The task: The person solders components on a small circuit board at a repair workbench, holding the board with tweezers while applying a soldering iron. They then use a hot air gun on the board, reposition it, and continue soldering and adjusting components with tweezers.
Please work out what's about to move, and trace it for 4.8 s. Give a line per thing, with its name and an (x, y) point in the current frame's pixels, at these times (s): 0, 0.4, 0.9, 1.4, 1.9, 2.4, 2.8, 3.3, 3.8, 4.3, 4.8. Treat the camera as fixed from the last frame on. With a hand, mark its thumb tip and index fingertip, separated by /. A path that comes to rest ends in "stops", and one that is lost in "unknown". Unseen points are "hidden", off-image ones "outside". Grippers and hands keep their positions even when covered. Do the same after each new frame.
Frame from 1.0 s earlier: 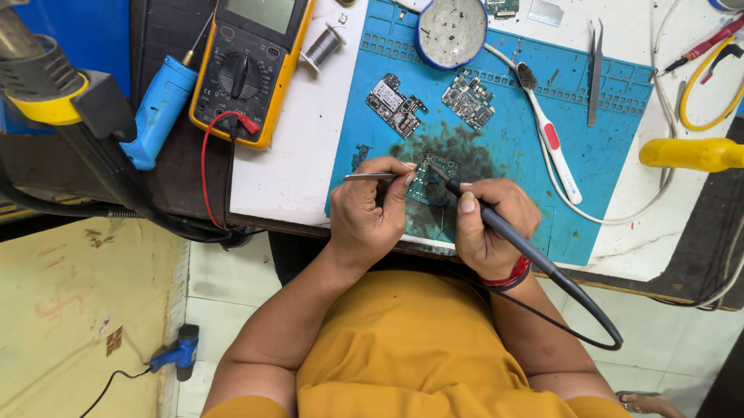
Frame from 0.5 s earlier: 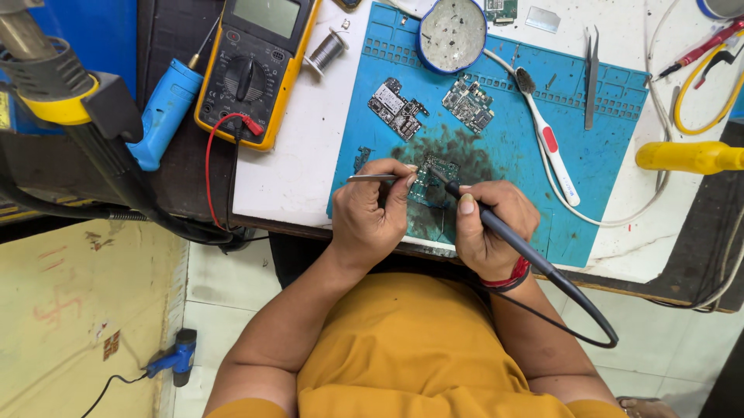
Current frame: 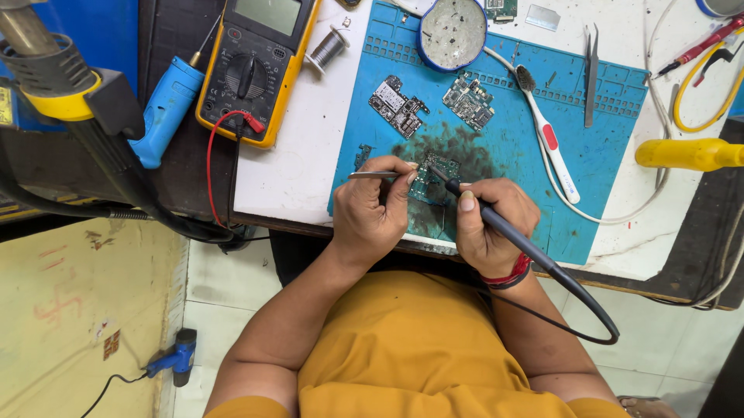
dark grey soldering iron: (494, 218) (494, 217) (495, 215) (496, 215) (497, 216) (498, 214) (497, 214) (496, 211) (456, 208) (447, 200) (504, 212)
metal tweezers: (384, 175) (383, 175) (384, 175) (384, 176) (384, 175) (383, 173) (384, 172) (384, 172) (385, 175) (348, 176) (373, 169)
small green circuit board: (432, 180) (432, 180) (432, 180) (432, 180) (432, 180) (432, 180) (432, 180) (432, 180) (421, 190) (415, 177) (423, 179)
black circuit board with white label: (398, 106) (398, 106) (398, 106) (398, 106) (398, 106) (398, 106) (398, 106) (398, 106) (398, 106) (409, 89) (411, 84)
clear glass plate: (412, 188) (412, 188) (412, 188) (412, 188) (412, 188) (412, 188) (412, 188) (412, 188) (419, 184) (417, 169) (418, 167)
left hand: (413, 174)/(406, 169) (412, 172)/(405, 170) (412, 173)/(406, 170) (413, 173)/(406, 170) (413, 172)/(406, 169) (412, 171)/(406, 168) (412, 171)/(406, 168) (411, 170)/(405, 166) (411, 170)/(405, 163) (388, 172)/(376, 160) (407, 167)/(401, 161)
right hand: (466, 191)/(471, 191) (465, 190)/(471, 190) (467, 188)/(471, 188) (468, 189)/(471, 189) (470, 187)/(473, 189) (468, 187)/(472, 189) (467, 186)/(470, 188) (469, 183)/(472, 168) (436, 201)/(445, 177) (416, 193)/(438, 166) (471, 187)/(478, 178)

